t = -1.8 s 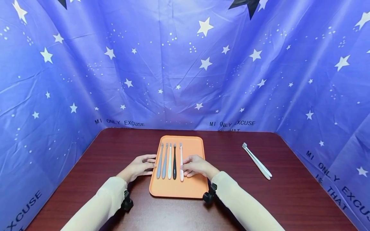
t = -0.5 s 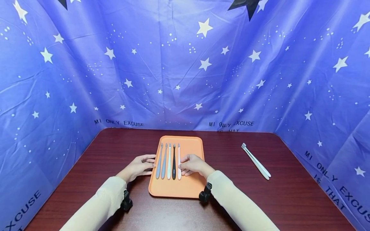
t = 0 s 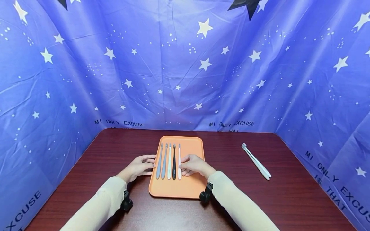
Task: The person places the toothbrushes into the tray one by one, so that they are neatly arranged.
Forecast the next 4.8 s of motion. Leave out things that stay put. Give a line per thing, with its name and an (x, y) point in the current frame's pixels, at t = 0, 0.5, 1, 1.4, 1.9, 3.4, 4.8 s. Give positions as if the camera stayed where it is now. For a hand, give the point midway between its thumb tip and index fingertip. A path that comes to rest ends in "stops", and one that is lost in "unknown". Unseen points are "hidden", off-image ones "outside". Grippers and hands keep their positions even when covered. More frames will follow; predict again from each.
right hand: (182, 166) (183, 165) (188, 164) (193, 162) (207, 162) (263, 164) (263, 169)

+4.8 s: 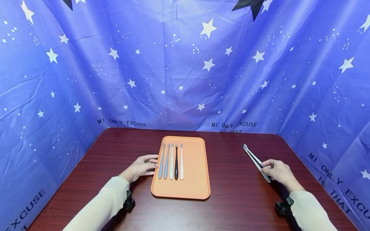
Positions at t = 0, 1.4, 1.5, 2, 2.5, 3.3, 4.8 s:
light gray toothbrush: (257, 164) (252, 165) (252, 165) (249, 163) (242, 161) (221, 158) (193, 158)
right hand: (265, 170) (258, 172) (258, 172) (255, 170) (246, 168) (225, 163) (196, 164)

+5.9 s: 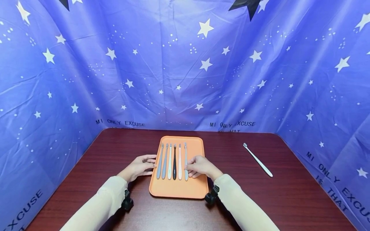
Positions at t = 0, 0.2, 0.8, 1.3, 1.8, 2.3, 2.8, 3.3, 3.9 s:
right hand: (188, 168) (187, 168) (188, 166) (188, 165) (188, 165) (189, 165) (191, 164) (200, 162) (219, 159)

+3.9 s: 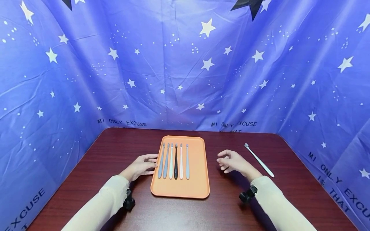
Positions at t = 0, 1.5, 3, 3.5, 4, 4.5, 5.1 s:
right hand: (221, 159) (266, 160) (267, 165) (265, 167) (266, 166) (266, 165) (261, 164)

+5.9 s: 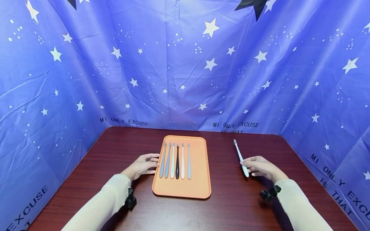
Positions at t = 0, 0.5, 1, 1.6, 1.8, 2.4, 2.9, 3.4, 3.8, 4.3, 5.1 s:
white toothbrush: (241, 158) (227, 160) (214, 160) (204, 161) (202, 161) (198, 162) (196, 163) stops
right hand: (244, 165) (230, 165) (217, 164) (207, 164) (205, 164) (200, 164) (198, 165) stops

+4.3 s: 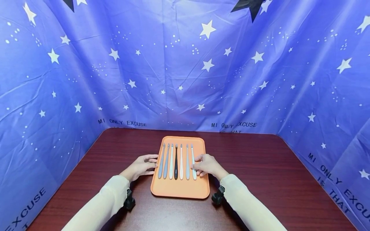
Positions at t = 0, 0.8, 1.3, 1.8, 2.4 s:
right hand: (195, 165) (195, 165) (195, 165) (199, 163) (207, 162)

